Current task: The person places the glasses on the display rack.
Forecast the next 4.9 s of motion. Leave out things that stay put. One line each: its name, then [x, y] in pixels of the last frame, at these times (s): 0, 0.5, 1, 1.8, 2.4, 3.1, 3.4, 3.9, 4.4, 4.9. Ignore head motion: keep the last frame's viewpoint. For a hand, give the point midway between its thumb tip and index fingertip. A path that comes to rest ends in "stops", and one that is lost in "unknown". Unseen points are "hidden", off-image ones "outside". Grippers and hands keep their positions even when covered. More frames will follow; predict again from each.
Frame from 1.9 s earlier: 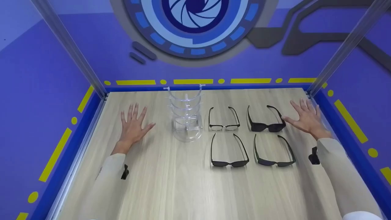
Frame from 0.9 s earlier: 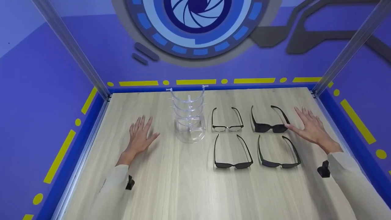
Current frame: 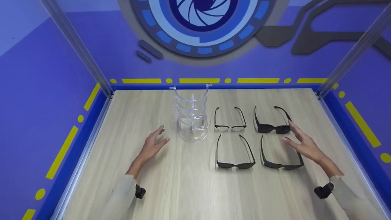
thin-framed black sunglasses: [236, 165] [236, 165] [236, 165] [236, 165] [236, 166] [233, 169] [232, 169] [227, 172] [223, 172] [217, 171]
left hand: [168, 134] [179, 140] [197, 147] [217, 153] [221, 154] [219, 155] [216, 155] [212, 158] [207, 161] [200, 160]
right hand: [287, 132] [280, 142] [268, 150] [261, 161] [256, 160] [254, 163] [253, 164] [249, 167] [244, 166] [238, 164]

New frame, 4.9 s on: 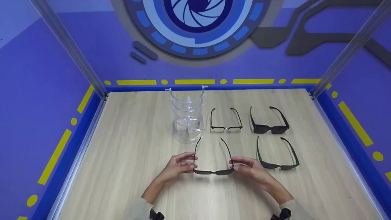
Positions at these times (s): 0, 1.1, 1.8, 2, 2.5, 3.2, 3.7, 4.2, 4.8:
thin-framed black sunglasses: [213, 172] [204, 166] [200, 162] [198, 161] [196, 158] [193, 150] [193, 144] [192, 138] [190, 131]
left hand: [197, 162] [187, 158] [182, 156] [182, 156] [178, 153] [176, 145] [177, 139] [176, 134] [175, 127]
right hand: [234, 165] [225, 159] [219, 154] [218, 153] [216, 149] [213, 142] [212, 137] [211, 133] [209, 125]

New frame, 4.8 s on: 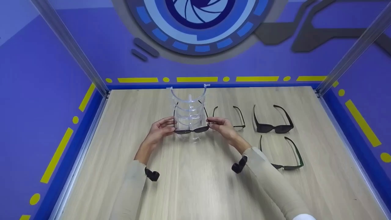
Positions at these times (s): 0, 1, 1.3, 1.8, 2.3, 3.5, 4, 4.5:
left hand: [177, 126] [176, 123] [177, 124] [175, 124] [168, 127] [179, 141] [194, 144] [209, 149]
right hand: [211, 124] [209, 123] [209, 123] [210, 123] [218, 123] [233, 130] [245, 132] [267, 136]

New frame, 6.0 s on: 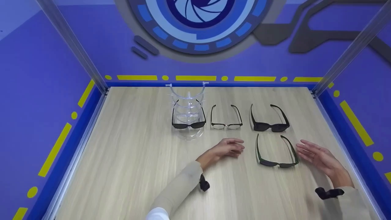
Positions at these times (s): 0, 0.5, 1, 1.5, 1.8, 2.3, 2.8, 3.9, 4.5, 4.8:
green-framed sunglasses: [278, 164] [278, 164] [278, 163] [278, 164] [277, 165] [274, 167] [270, 166] [258, 169] [249, 168] [243, 168]
left hand: [244, 148] [256, 152] [258, 153] [258, 154] [258, 154] [254, 153] [251, 152] [240, 150] [232, 151] [226, 152]
right hand: [305, 146] [303, 154] [301, 157] [298, 157] [298, 157] [296, 159] [292, 159] [280, 158] [272, 157] [265, 156]

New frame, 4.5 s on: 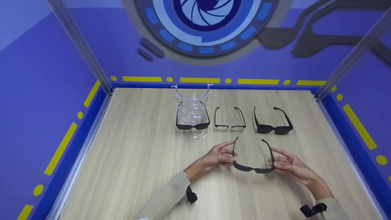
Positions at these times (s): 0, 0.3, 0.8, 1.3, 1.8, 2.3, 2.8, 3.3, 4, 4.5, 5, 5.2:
green-framed sunglasses: [254, 169] [247, 169] [239, 168] [231, 164] [224, 160] [219, 160] [215, 159] [210, 156] [205, 152] [201, 149] [200, 146] [200, 144]
left hand: [236, 153] [230, 153] [221, 153] [214, 148] [207, 146] [202, 147] [197, 146] [193, 147] [188, 144] [184, 141] [182, 139] [182, 137]
right hand: [275, 159] [269, 157] [260, 156] [253, 154] [246, 152] [240, 152] [236, 150] [232, 148] [226, 144] [223, 141] [221, 137] [221, 135]

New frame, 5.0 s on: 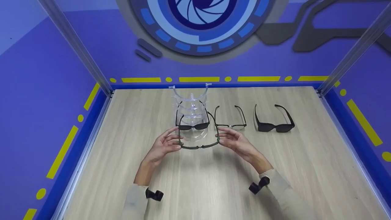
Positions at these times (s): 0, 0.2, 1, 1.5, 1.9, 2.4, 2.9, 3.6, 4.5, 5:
green-framed sunglasses: [200, 147] [200, 145] [197, 133] [194, 126] [194, 124] [193, 120] stops
left hand: [181, 139] [181, 138] [179, 127] [177, 121] [176, 119] [177, 115] [177, 115] [176, 115] [174, 116] [167, 124]
right hand: [221, 137] [221, 135] [217, 125] [215, 118] [214, 116] [214, 114] [213, 114] [213, 115] [215, 115] [227, 119]

